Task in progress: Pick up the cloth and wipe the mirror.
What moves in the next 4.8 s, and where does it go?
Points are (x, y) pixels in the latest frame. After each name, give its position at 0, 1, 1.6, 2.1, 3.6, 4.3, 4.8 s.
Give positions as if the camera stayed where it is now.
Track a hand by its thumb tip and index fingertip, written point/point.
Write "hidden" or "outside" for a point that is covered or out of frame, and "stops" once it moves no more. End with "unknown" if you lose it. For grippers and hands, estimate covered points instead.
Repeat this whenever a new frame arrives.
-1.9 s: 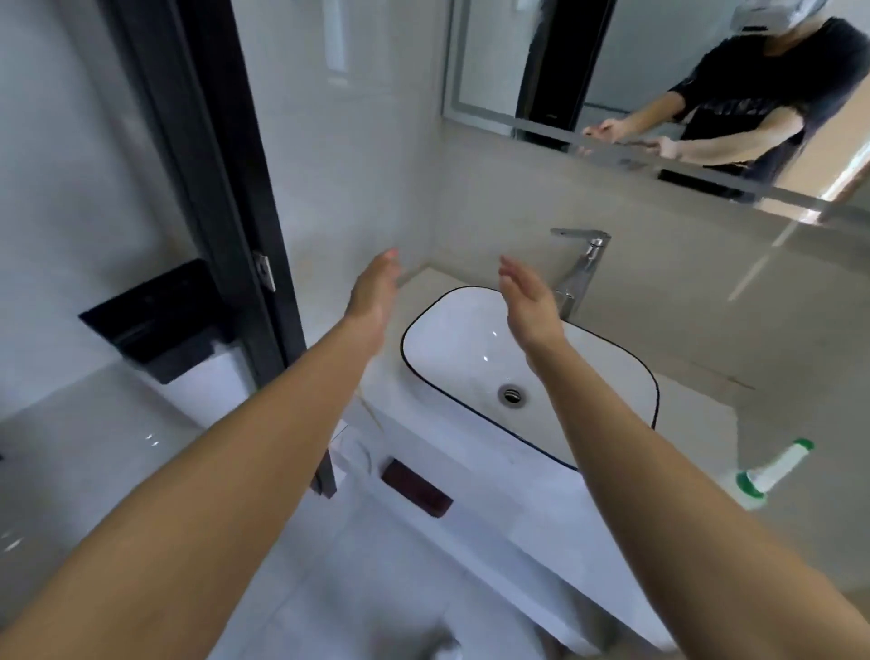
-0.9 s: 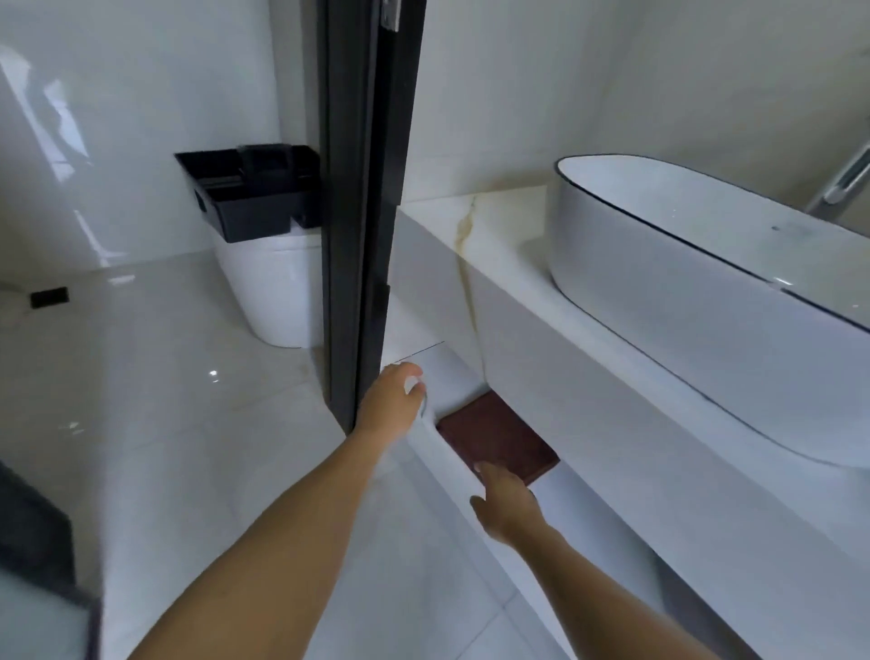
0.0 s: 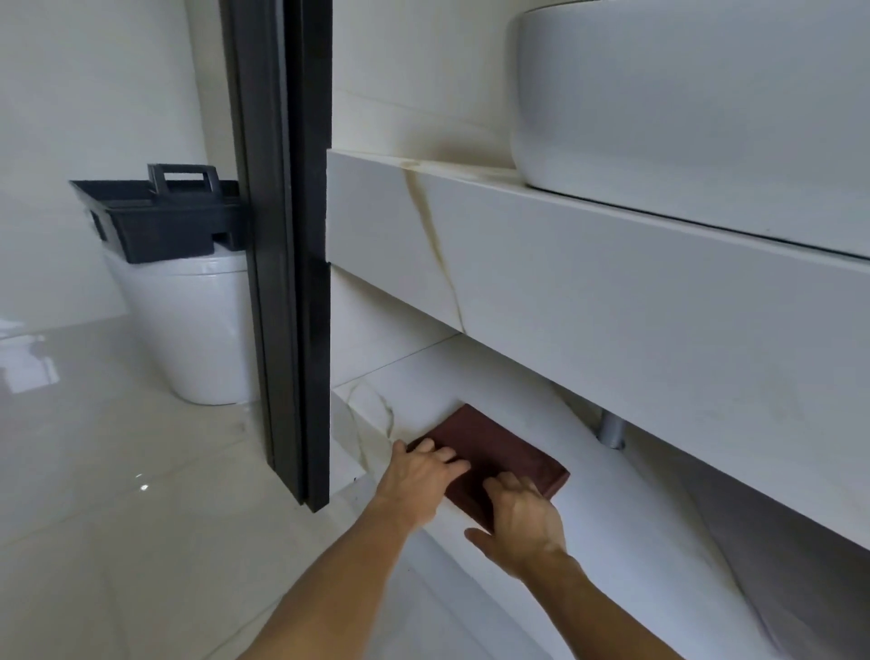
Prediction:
folded brown cloth: (489, 460) outside outside outside outside outside outside
left hand: (426, 481)/(467, 451) outside unknown
right hand: (465, 527)/(482, 483) outside outside outside outside outside outside

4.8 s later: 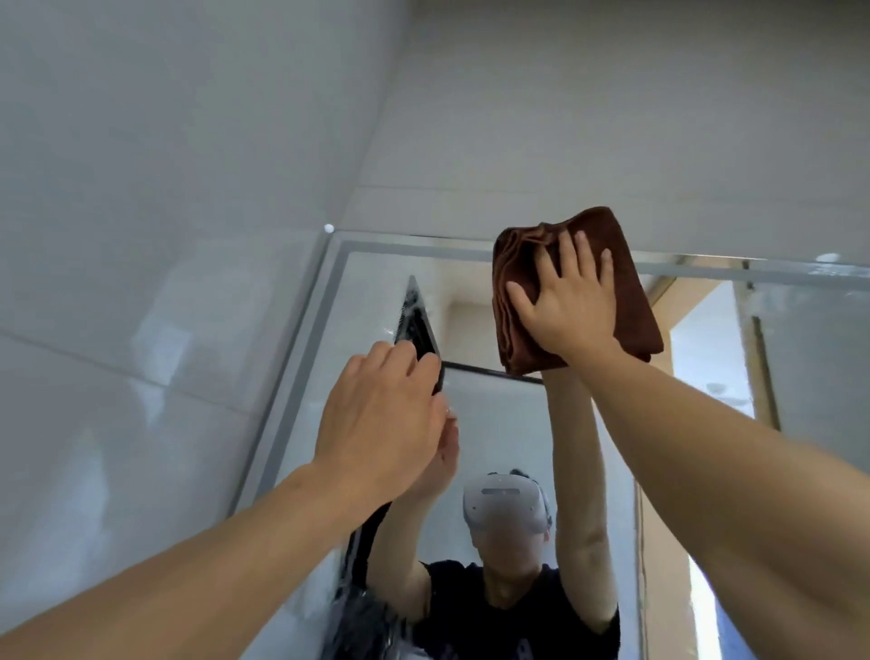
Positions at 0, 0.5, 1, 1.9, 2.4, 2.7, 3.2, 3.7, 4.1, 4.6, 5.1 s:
folded brown cloth: (574, 293) (462, 388) (424, 283) (332, 516) (374, 506) outside (339, 506) outside outside (530, 621) outside
left hand: (435, 390)/(425, 390) (389, 423)/(381, 439) (305, 302)/(309, 305) (263, 361)/(265, 370) (287, 379)/(284, 374) (313, 460)/(297, 450) (292, 385)/(283, 382) (312, 470)/(305, 458) (288, 539)/(280, 532) (272, 575)/(273, 546) outside
right hand: (515, 282)/(543, 249) (406, 406)/(411, 344) (369, 278)/(387, 235) (292, 542)/(262, 489) (307, 526)/(312, 454) outside/(272, 639) (271, 527)/(287, 452) outside/(330, 589) outside/(356, 596) (463, 637)/(467, 541) outside

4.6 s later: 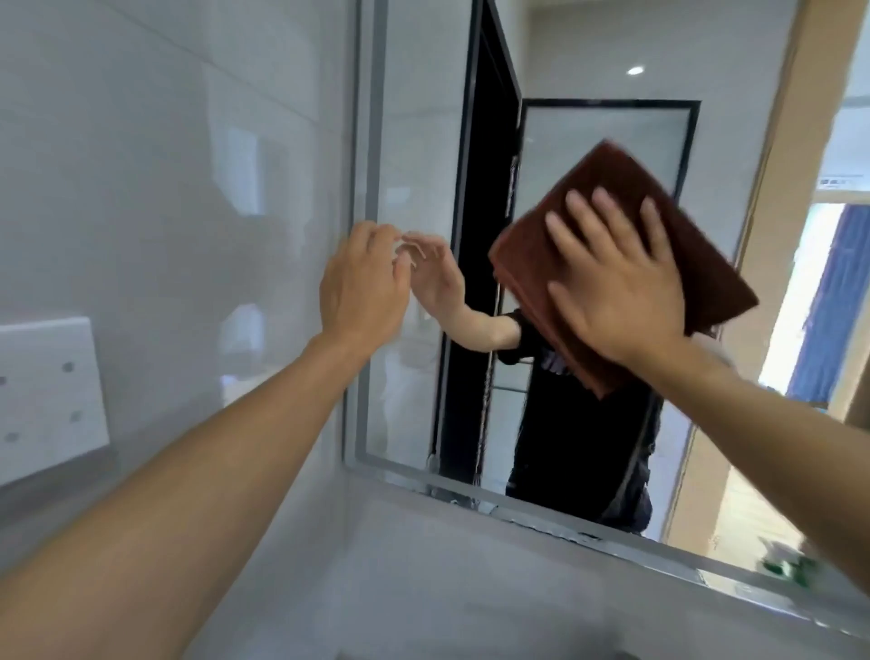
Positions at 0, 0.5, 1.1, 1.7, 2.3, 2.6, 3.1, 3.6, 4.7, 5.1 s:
folded brown cloth: (617, 267) (438, 468) (409, 389) (520, 244) (487, 177) (657, 118) outside outside outside outside
left hand: (398, 251)/(394, 236) (371, 325)/(385, 312) (325, 274)/(342, 263) (402, 218)/(417, 207) (531, 151)/(507, 116) (742, 109)/(744, 37) outside outside outside outside
right hand: (557, 284)/(560, 214) (416, 488)/(388, 441) (375, 403)/(360, 355) (466, 268)/(461, 193) (627, 144)/(597, 50) outside outside outside outside outside

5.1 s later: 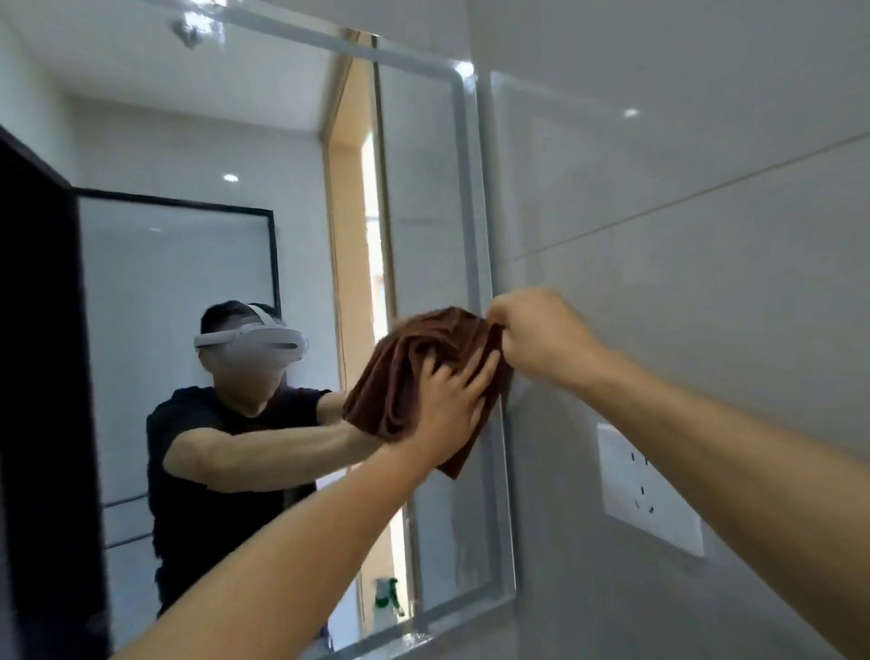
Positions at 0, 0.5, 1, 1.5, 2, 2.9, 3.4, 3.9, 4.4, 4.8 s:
folded brown cloth: (430, 388) (400, 333) (428, 599) (413, 534) (344, 378) (169, 417) outside outside outside (157, 502)
left hand: (473, 403)/(482, 365) (449, 354)/(460, 309) (432, 637)/(466, 604) (450, 555)/(472, 520) (384, 394)/(396, 341) (223, 435)/(241, 372) outside outside outside (218, 504)/(215, 441)
right hand: (511, 335)/(490, 329) (536, 381)/(505, 376) (541, 465)/(505, 458) (509, 514)/(481, 511) (491, 490)/(480, 486) (392, 524)/(394, 543) (210, 557)/(237, 623) outside outside (130, 543)/(124, 557)

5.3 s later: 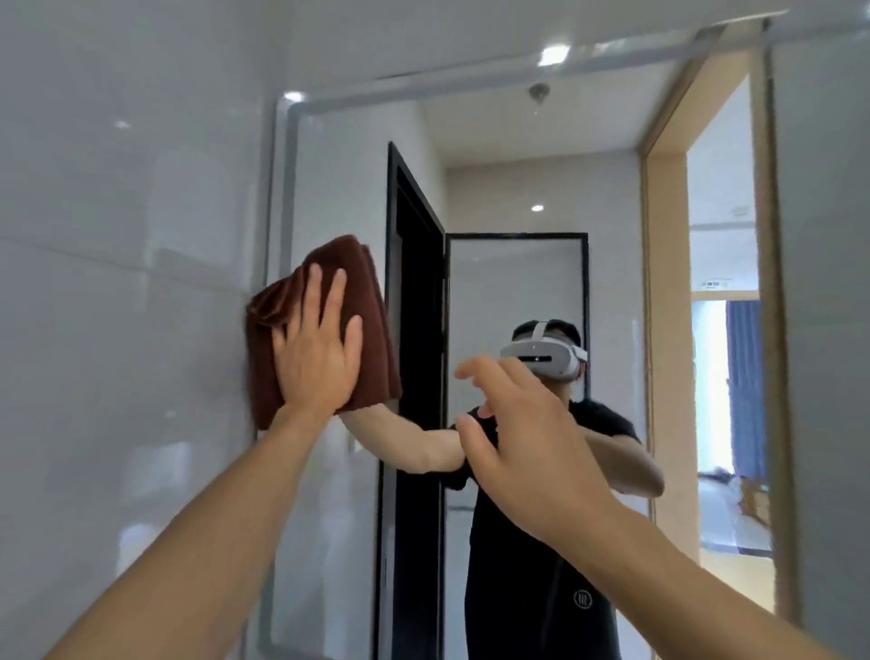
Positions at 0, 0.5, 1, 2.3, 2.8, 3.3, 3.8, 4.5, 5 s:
folded brown cloth: (324, 333) (677, 269) (595, 176) (671, 114) (333, 142) (433, 140) (834, 94) outside outside
left hand: (352, 320)/(335, 278) (724, 289)/(726, 276) (664, 164)/(649, 113) (745, 89)/(741, 26) (362, 114)/(347, 71) (478, 107)/(459, 62) outside outside outside
right hand: (456, 411)/(448, 369) (715, 337)/(698, 288) (693, 227)/(686, 186) (762, 129)/(756, 85) (471, 169)/(468, 142) (515, 207)/(506, 163) outside outside outside

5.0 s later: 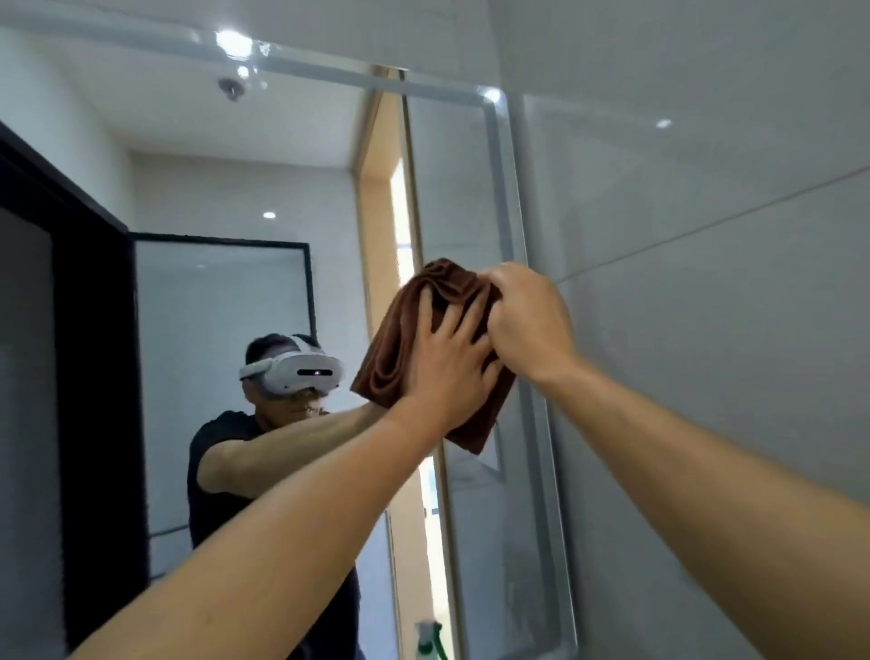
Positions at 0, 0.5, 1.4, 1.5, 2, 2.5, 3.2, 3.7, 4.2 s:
folded brown cloth: (438, 354) (408, 290) (454, 435) (470, 487) (457, 610) (375, 472) (240, 482) outside outside
left hand: (496, 356)/(495, 312) (460, 293)/(460, 243) (500, 444)/(500, 389) (514, 492)/(515, 440) (480, 639)/(508, 576) (419, 485)/(421, 425) (295, 494)/(313, 428) outside/(340, 653) outside
right hand: (506, 299)/(475, 284) (572, 343)/(544, 312) (584, 474)/(557, 437) (579, 494)/(551, 461) (574, 540)/(541, 521) (503, 549)/(468, 517) (450, 537)/(424, 517) (351, 577)/(317, 558) outside

